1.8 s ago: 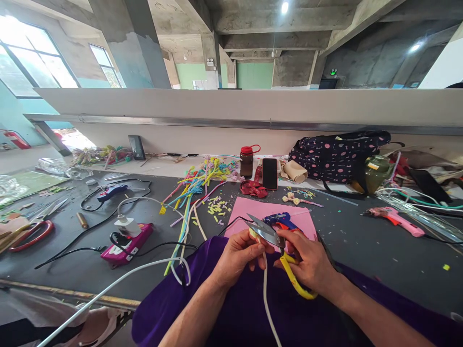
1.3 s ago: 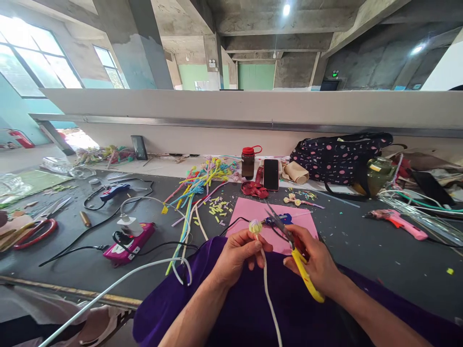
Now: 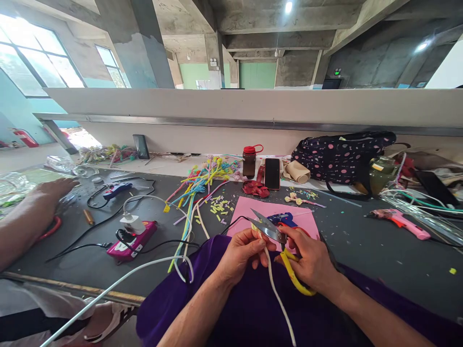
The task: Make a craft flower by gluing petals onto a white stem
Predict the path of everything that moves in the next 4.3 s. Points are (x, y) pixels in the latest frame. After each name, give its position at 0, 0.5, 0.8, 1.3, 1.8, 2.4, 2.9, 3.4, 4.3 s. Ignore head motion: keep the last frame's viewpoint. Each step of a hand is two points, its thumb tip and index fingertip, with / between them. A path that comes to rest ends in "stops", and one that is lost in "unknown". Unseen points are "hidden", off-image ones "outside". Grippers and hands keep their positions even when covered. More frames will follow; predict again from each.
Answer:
craft flower with white stem: (270, 270) (270, 272) (272, 272) (273, 272) (272, 272) (267, 272) (268, 272) (268, 271) (261, 272)
yellow and red handled scissors: (284, 248) (285, 248) (291, 246) (283, 247) (283, 248) (296, 245) (283, 248) (284, 247) (288, 251)

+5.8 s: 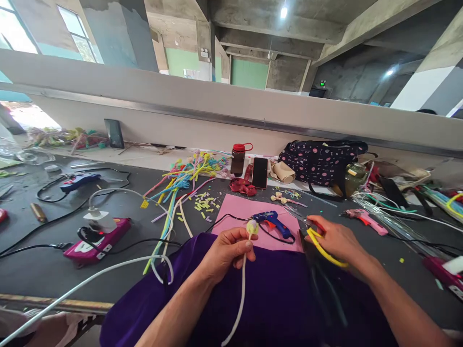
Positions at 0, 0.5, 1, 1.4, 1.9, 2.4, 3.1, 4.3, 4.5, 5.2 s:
craft flower with white stem: (244, 276) (248, 272) (245, 274) (243, 275) (243, 274) (243, 273) (245, 270) (267, 245) (267, 241) (227, 237)
yellow and red handled scissors: (311, 229) (319, 225) stops
green handled long-nose pliers: (311, 262) (311, 262) (305, 264) (307, 272) (300, 280) (304, 282) (288, 241) (276, 216) (275, 215) (304, 217)
left hand: (253, 242)/(253, 241) (252, 237)/(247, 241) (250, 239)/(247, 243) (248, 238)/(247, 242) (248, 237)/(249, 242) (248, 238)/(249, 243) (249, 237)/(251, 242) (260, 212)/(262, 210) (262, 213)/(263, 211) (242, 209)/(245, 212)
right hand: (308, 233)/(308, 218) (327, 233)/(327, 221) (319, 283)/(316, 253) (331, 272)/(325, 268) (318, 294)/(314, 273) (328, 296)/(318, 289) (282, 246)/(283, 251) (269, 244)/(267, 226) (270, 241)/(268, 227) (292, 241)/(288, 238)

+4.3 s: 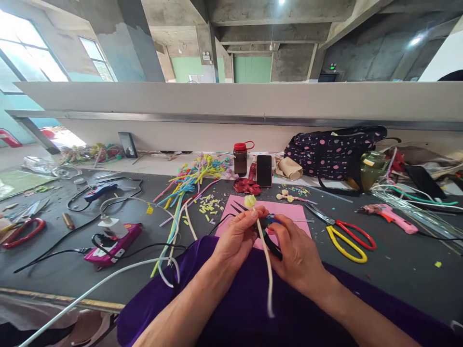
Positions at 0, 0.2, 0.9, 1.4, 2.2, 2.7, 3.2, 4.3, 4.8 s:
craft flower with white stem: (265, 251) (264, 247) (224, 242) (220, 264) (271, 278) (270, 275) (241, 268) (214, 270) (211, 268)
green handled long-nose pliers: (263, 224) (263, 222) (289, 224) (292, 228) (292, 213) (289, 213) (296, 216) (278, 244) (279, 245)
left hand: (258, 214)/(260, 213) (258, 216)/(260, 214) (238, 212)/(243, 215) (227, 214)/(234, 218) (281, 240)/(284, 249) (282, 242)/(285, 248) (251, 227)/(255, 232) (221, 230)/(227, 236) (223, 226)/(230, 230)
right hand: (272, 248)/(269, 228) (272, 244)/(269, 229) (294, 245)/(290, 242) (295, 252)/(292, 252) (283, 242)/(287, 225) (284, 239)/(285, 226) (290, 248)/(287, 230) (286, 274)/(282, 267) (283, 270)/(281, 264)

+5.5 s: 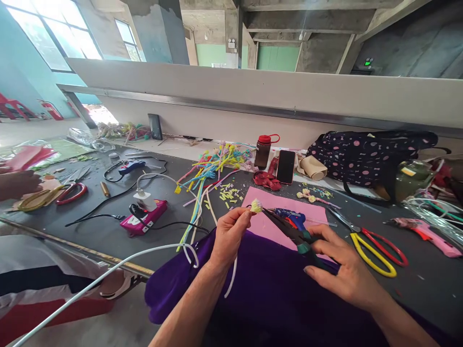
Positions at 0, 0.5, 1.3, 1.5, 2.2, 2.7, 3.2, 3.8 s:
right hand: (310, 266)/(309, 262) (311, 267)/(312, 263) (309, 266)/(312, 264) (309, 266)/(312, 265) (311, 268)/(313, 268) (312, 268)/(313, 268) (310, 271)/(314, 269) (312, 273)/(310, 274)

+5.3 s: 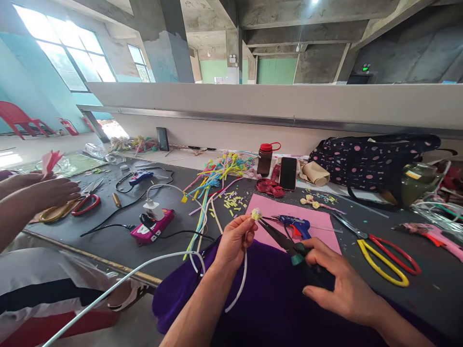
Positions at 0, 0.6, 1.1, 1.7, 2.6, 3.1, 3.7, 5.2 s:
right hand: (311, 287)/(312, 277) (311, 285)/(312, 276) (309, 283)/(311, 276) (309, 283)/(310, 273) (309, 282)/(310, 273) (307, 281)/(308, 273) (310, 284)/(312, 280) (318, 298)/(312, 280)

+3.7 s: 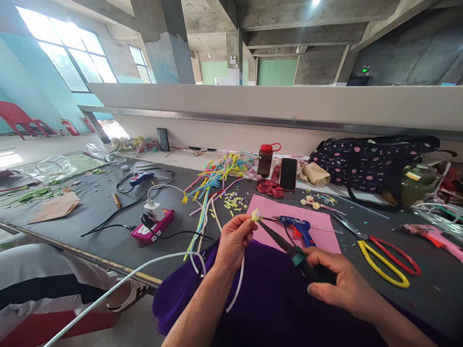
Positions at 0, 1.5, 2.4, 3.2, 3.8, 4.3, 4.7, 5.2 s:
right hand: (311, 285)/(312, 280) (319, 299)/(313, 281) (319, 293)/(312, 278) (328, 295)/(321, 277) (327, 292)/(322, 279) stops

